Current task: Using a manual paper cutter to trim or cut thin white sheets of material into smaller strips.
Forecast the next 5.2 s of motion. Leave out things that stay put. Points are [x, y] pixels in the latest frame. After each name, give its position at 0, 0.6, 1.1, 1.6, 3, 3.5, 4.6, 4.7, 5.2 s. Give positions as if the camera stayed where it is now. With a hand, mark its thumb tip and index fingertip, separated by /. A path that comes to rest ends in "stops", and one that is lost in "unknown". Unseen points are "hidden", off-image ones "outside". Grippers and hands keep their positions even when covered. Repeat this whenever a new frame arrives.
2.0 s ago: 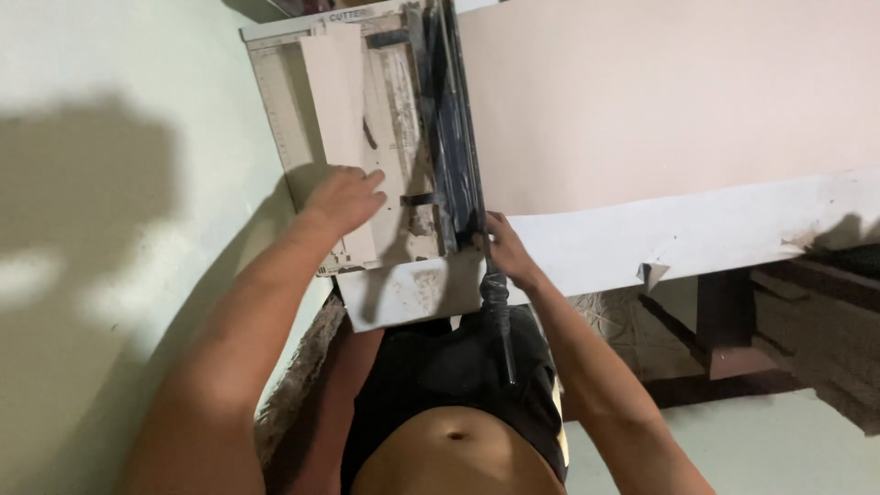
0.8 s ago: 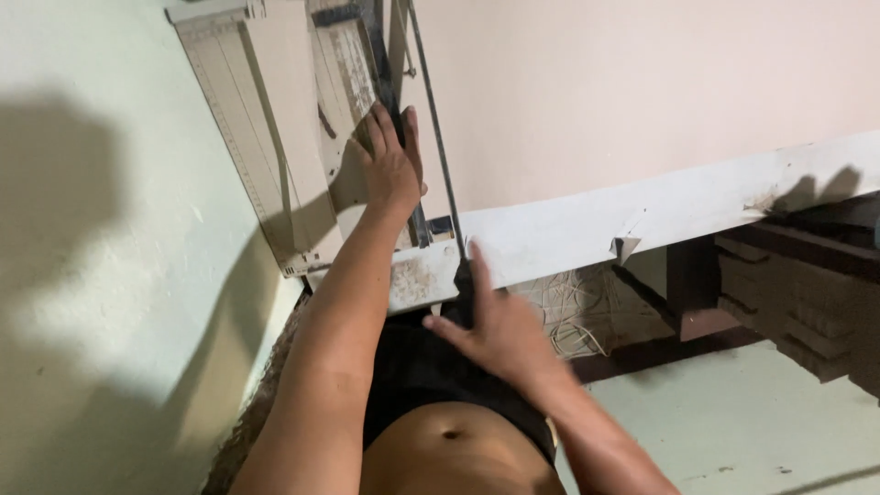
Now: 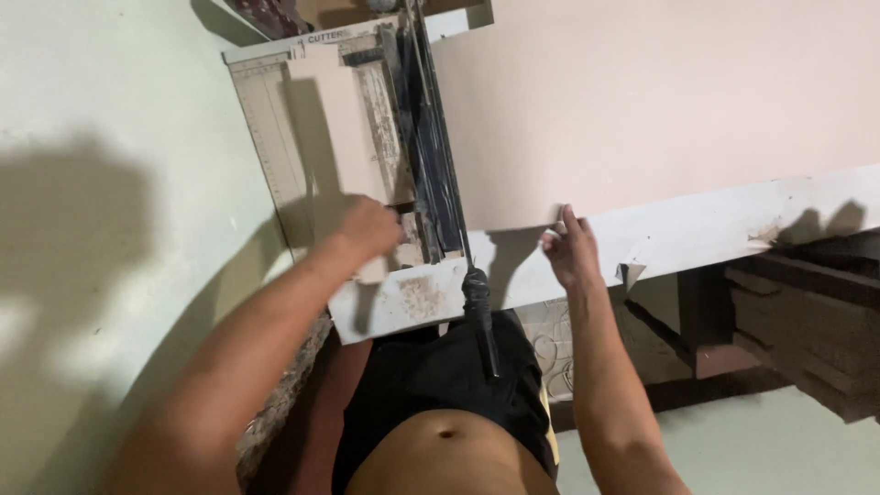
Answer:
large pale pink sheet: [646, 104] [631, 111] [637, 103] [637, 103] [637, 103] [643, 111] [633, 105] [633, 105] [618, 119]
pale paper strip: [345, 158] [324, 147] [324, 147] [324, 147] hidden hidden hidden hidden hidden
pale paper strip: hidden hidden [428, 123] [384, 153] [324, 137] hidden hidden hidden hidden
pale paper strip: hidden hidden hidden hidden [435, 121] [326, 147] [322, 142] [322, 142] hidden
pale paper strip: hidden hidden hidden hidden hidden hidden [433, 129] [435, 132] [328, 147]
left hand: [394, 242]/[397, 240] [436, 205]/[424, 138] [435, 207]/[426, 137] [413, 227]/[410, 235] [437, 158]/[420, 144] [377, 206]/[398, 192] [433, 205]/[438, 152] [426, 209]/[437, 175] [353, 203]/[366, 189]
right hand: [568, 208]/[572, 222] [526, 216]/[525, 228] [466, 296]/[480, 259] [556, 221]/[563, 228] [479, 306]/[498, 268] [546, 222]/[548, 230] [495, 305]/[509, 262] [525, 252]/[533, 241] [538, 225]/[543, 230]

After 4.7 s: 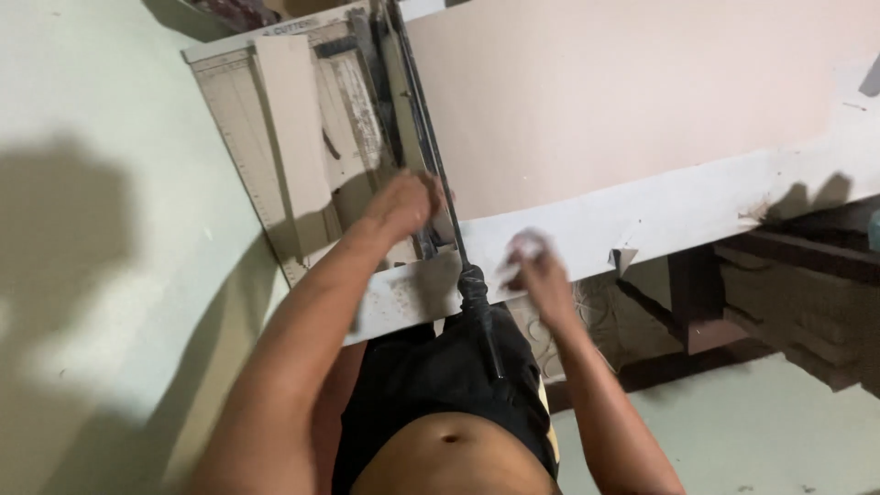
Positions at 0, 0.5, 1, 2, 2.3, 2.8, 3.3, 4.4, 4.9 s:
large pale pink sheet: [626, 94] [603, 107] [597, 89] [618, 91] [587, 99] [595, 90] stops
pale paper strip: [415, 129] [304, 150] [299, 150] hidden hidden hidden hidden hidden hidden
pale paper strip: hidden hidden hidden hidden hidden hidden [414, 132] [308, 148] [308, 148]
left hand: [411, 209]/[420, 174] [334, 207]/[347, 192] [421, 202]/[405, 129] [345, 232]/[357, 222] [413, 199]/[405, 137] [422, 201]/[404, 131] [426, 182]/[430, 187] [427, 203]/[412, 133] [454, 193]/[444, 183]
right hand: [515, 250]/[522, 237] [526, 218]/[532, 222] [485, 241]/[497, 233] [551, 202]/[553, 215] [512, 205]/[512, 214] [453, 310]/[475, 262] [501, 271]/[501, 252] [455, 297]/[477, 257] [509, 257]/[505, 255]

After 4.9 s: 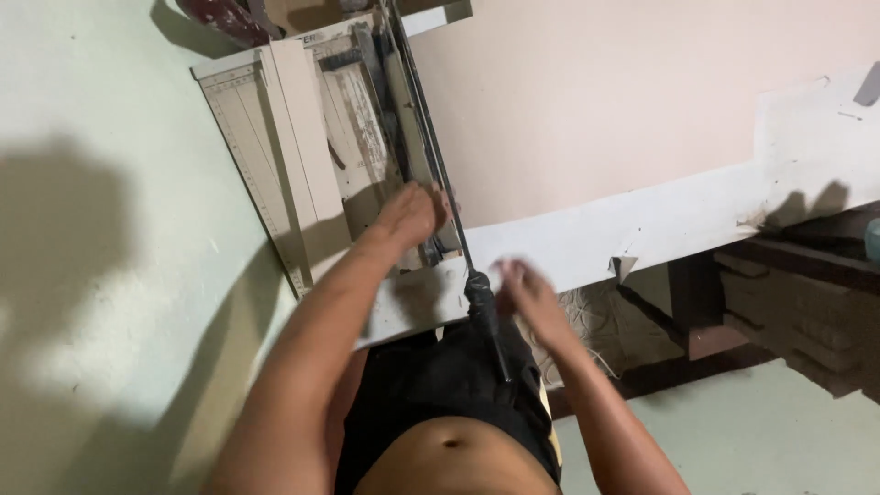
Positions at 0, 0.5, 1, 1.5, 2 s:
large pale pink sheet: [598, 99] [589, 117] [585, 101] [585, 101] [588, 110]
pale paper strip: [417, 138] [308, 154] [308, 154] [308, 154] hidden
pale paper strip: hidden hidden hidden [422, 130] [311, 161]
left hand: [452, 200]/[442, 189] [378, 211]/[391, 190] [428, 209]/[408, 139] [437, 204]/[433, 158] [369, 221]/[362, 214]
right hand: [506, 264]/[502, 261] [516, 221]/[520, 220] [468, 290]/[488, 244] [466, 321]/[493, 270] [546, 213]/[554, 223]

